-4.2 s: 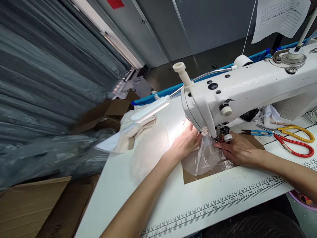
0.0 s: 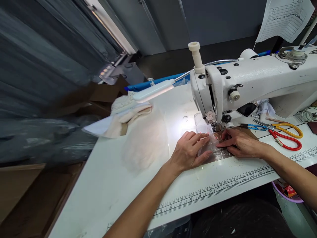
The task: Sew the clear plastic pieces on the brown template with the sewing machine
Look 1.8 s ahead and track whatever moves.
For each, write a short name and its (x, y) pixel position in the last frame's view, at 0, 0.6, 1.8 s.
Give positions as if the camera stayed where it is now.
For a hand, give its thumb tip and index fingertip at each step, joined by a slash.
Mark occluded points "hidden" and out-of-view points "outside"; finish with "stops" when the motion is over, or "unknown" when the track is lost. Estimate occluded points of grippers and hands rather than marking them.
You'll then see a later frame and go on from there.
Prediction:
left hand: (212, 151)/(210, 141) (210, 147)/(213, 140) (209, 143)/(213, 131)
right hand: (227, 146)/(214, 148) (227, 146)/(214, 148) (222, 142)/(213, 141)

